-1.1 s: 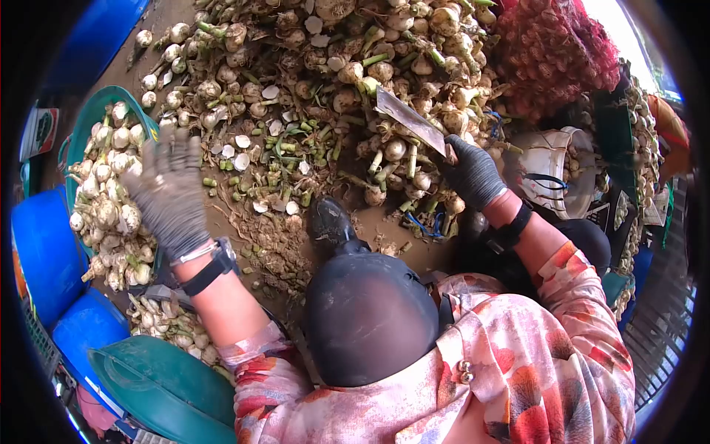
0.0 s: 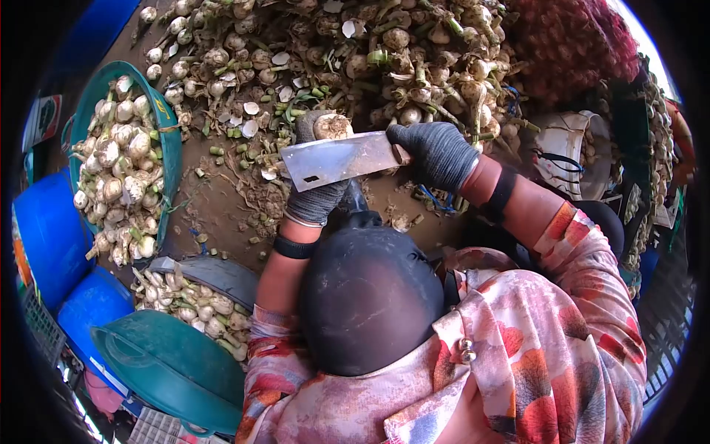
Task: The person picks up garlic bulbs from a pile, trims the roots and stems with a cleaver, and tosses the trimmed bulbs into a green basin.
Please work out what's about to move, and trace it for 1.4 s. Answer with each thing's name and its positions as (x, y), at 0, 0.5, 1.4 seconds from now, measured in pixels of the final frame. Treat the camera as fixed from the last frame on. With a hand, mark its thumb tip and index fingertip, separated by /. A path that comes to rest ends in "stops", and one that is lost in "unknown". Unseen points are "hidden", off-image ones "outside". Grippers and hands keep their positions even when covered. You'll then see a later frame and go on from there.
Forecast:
steel cleaver: (342, 159) (334, 173) (349, 85)
garlic bulb: (331, 127) (309, 148) (341, 161)
left hand: (354, 158)/(332, 127) (336, 167)/(303, 143) (334, 170)/(285, 126)
right hand: (403, 157)/(391, 137) (382, 170)/(376, 154) (344, 165)/(354, 151)

